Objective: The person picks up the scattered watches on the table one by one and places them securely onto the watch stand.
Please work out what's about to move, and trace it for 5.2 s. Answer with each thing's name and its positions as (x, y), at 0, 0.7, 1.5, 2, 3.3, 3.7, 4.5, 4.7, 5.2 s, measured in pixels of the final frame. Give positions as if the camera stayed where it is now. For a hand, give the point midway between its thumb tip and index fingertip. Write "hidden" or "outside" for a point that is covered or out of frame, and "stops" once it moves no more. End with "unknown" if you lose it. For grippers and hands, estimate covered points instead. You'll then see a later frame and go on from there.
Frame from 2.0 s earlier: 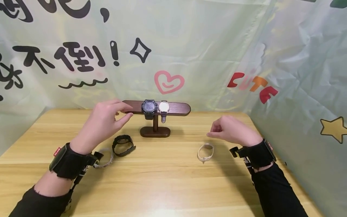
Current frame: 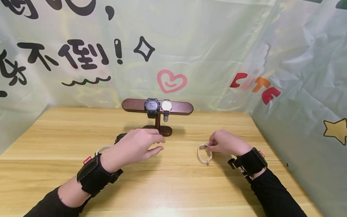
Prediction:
small white analog watch: (204, 153) (202, 157) (194, 150) (190, 145) (172, 133) (167, 128) (166, 130) (166, 130) (161, 126)
left hand: (165, 148) (167, 152) (169, 149) (170, 145) (173, 135) (171, 130) (170, 132) (170, 132) (165, 129)
right hand: (211, 151) (205, 152) (197, 143) (193, 139) (180, 129) (175, 125) stops

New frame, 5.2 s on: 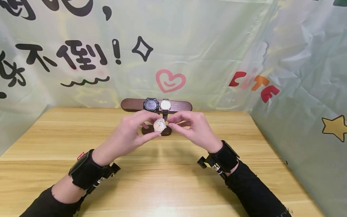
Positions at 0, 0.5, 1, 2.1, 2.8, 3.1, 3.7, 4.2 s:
small white analog watch: (159, 126) (148, 115) (135, 106) (117, 102) (120, 103) (121, 102) (125, 104) (128, 104)
left hand: (163, 128) (151, 117) (139, 108) (121, 104) (124, 104) (125, 105) (128, 106) (132, 106)
right hand: (172, 125) (180, 118) (190, 111) stops

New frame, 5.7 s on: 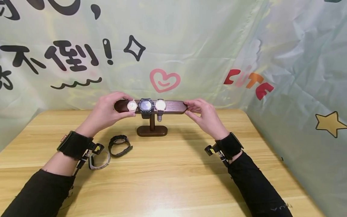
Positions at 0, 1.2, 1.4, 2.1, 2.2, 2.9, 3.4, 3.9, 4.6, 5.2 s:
left hand: (136, 108) (137, 108) (137, 108) (132, 108) (131, 108) (120, 117) (124, 131) (125, 140) (128, 144) (129, 146)
right hand: (188, 109) (187, 109) (187, 109) (187, 109) (187, 109) (184, 112) (179, 116) (175, 123) (168, 132) (161, 140)

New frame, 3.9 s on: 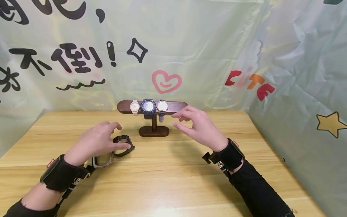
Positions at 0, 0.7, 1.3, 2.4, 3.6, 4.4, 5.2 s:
black digital sports watch: (123, 146) (123, 146) (125, 145) (131, 147) (146, 137) (147, 133) (147, 133)
left hand: (128, 139) (131, 144) (131, 145) (136, 150) (152, 142) (149, 134) (143, 129)
right hand: (176, 123) (170, 132) (163, 140) (160, 145) (156, 142) (156, 142) (158, 140)

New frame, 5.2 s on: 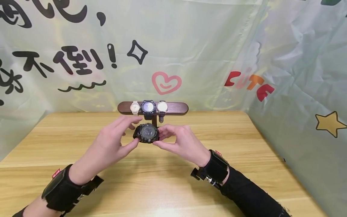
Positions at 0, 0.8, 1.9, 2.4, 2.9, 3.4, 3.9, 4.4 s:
black digital sports watch: (147, 133) (151, 138) (153, 136) (155, 131) (157, 133) (159, 133) (164, 128) (173, 121)
left hand: (143, 130) (143, 141) (147, 150) (150, 146) (154, 149) (155, 149) (145, 137) (125, 117)
right hand: (157, 140) (162, 142) (164, 133) (163, 132) (159, 134) (161, 134) (166, 130) (175, 123)

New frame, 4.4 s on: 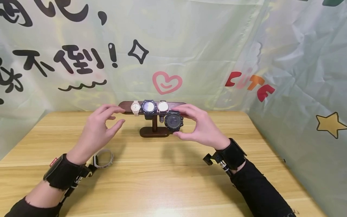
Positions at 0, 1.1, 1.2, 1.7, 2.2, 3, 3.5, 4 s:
black digital sports watch: (173, 121) (194, 108) (195, 107) (194, 108) (187, 109) (179, 109) (177, 108) (176, 108)
right hand: (176, 122) (196, 108) (197, 108) (196, 109) (189, 109) (181, 110) stops

